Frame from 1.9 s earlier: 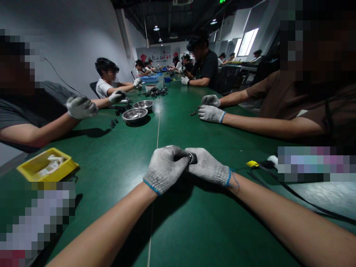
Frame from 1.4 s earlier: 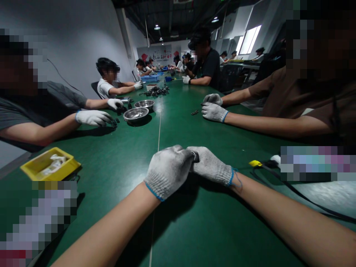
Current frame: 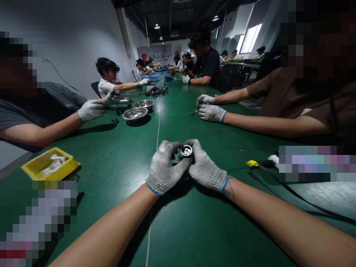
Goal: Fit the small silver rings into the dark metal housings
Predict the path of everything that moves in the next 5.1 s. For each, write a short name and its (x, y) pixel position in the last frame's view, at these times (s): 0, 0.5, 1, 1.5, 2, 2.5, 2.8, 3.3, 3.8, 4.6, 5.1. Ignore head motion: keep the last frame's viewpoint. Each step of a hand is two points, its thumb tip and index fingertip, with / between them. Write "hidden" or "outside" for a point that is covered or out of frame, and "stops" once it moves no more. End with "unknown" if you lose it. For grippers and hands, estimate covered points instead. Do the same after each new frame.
dark metal housing with shaft: (187, 152) (172, 145) (182, 149) (179, 145) (149, 139) (158, 137) (155, 143) (155, 142) (154, 144) (157, 148) (161, 147)
left hand: (187, 156)/(182, 147) (175, 145)/(175, 143) (182, 152)/(179, 147) (179, 149)/(177, 144) (154, 139)/(148, 134) (164, 138)/(160, 133) (151, 134)/(161, 142) (151, 136)/(159, 139) (154, 138)/(156, 141) (158, 141)/(159, 145) (167, 141)/(162, 143)
right hand: (188, 165)/(182, 147) (178, 155)/(175, 154) (180, 155)/(185, 155) (181, 154)/(178, 152) (190, 144)/(187, 145) (187, 150)/(183, 151) (186, 150)/(182, 152) (184, 151)/(181, 154) stops

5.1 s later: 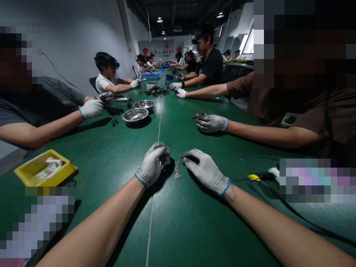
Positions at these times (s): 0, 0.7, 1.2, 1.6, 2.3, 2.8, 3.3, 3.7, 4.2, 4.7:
dark metal housing with shaft: (162, 154) (162, 148) (163, 148) (164, 148) (152, 145) (121, 144) (117, 140) (115, 144) stops
left hand: (169, 148)/(163, 149) (170, 145)/(168, 149) (170, 144)/(168, 149) (171, 146)/(169, 149) (158, 141)/(154, 143) (125, 146)/(124, 143) (122, 143)/(120, 142) (124, 139)/(114, 134) (192, 146)/(188, 141) (195, 143)/(194, 144)
right hand: (184, 159)/(180, 160) (184, 158)/(181, 160) (184, 158)/(181, 160) (184, 158)/(181, 160) (186, 157)/(182, 157) (189, 164)/(181, 163) (187, 163)/(180, 163) (197, 150)/(191, 148) (221, 142)/(217, 135) (205, 139)/(205, 137)

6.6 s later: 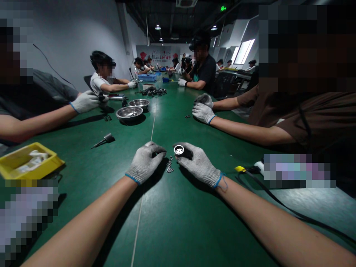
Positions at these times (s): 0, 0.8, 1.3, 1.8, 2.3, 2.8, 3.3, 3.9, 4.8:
dark metal housing with shaft: (180, 151) (182, 151) (184, 151) (184, 151) (185, 153) (184, 157) (184, 160) (184, 161) (188, 158)
left hand: (163, 153)/(166, 154) (166, 155)/(168, 158) (164, 165)/(167, 164) (165, 162)/(167, 165) (166, 163)/(167, 166) (173, 156)/(176, 158) (178, 159)/(181, 158) (180, 159)/(184, 162) (182, 166)/(188, 156)
right hand: (176, 158)/(172, 148) (181, 160)/(172, 150) (182, 159)/(173, 150) (181, 160)/(172, 151) (180, 161)/(175, 155) (172, 164)/(177, 163) (174, 166)/(178, 166) (174, 167)/(177, 167) (178, 166)/(181, 163)

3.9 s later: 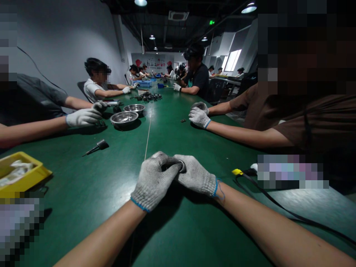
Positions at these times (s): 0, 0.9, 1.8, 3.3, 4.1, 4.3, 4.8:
left hand: (177, 164)/(181, 167) (180, 172)/(186, 160) (177, 173)/(185, 168) (174, 174)/(177, 174) (175, 179)/(181, 177) (174, 178)/(179, 176) (173, 171)/(174, 173)

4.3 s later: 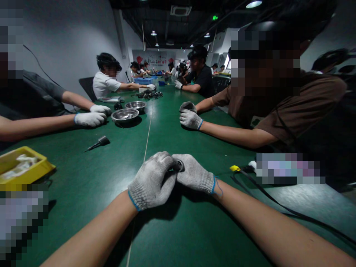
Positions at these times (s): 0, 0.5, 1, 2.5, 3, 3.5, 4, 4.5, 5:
dark metal housing with shaft: (180, 165) (180, 163) (183, 157) (180, 163) (181, 164) (181, 160) (180, 155) stops
left hand: (173, 173)/(178, 171) (172, 166)/(173, 169) (168, 158)/(170, 158) (175, 163)/(176, 166) (176, 165)/(178, 166) (177, 169)/(180, 162) (156, 160)/(163, 155) (162, 162)/(164, 161) (161, 159)/(162, 161)
right hand: (169, 173)/(174, 173) (171, 171)/(175, 171) (168, 164)/(169, 161) (171, 169)/(173, 171) (171, 170)/(173, 171) (171, 168)/(171, 166) (170, 161)/(170, 157) (170, 162)/(169, 157) (164, 162)/(168, 156)

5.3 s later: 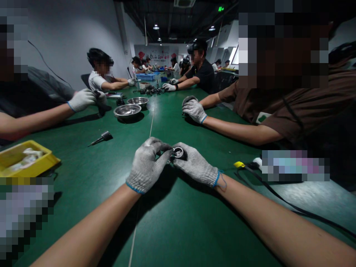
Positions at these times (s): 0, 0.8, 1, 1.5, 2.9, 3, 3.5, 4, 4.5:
left hand: (170, 149)/(171, 150) (174, 152)/(174, 153) (173, 152)/(174, 153) (162, 148)/(164, 150) (159, 154)/(162, 154) (159, 154)/(162, 154) (159, 154)/(162, 155) (160, 155)/(163, 156) (162, 156)/(165, 155)
right hand: (170, 160)/(171, 156) (170, 163)/(166, 157) (170, 163)/(165, 156) (170, 160)/(169, 155) (169, 153)/(178, 151) (169, 153)/(178, 150) (171, 154)/(172, 150) (169, 156)/(173, 152) (170, 157)/(172, 154)

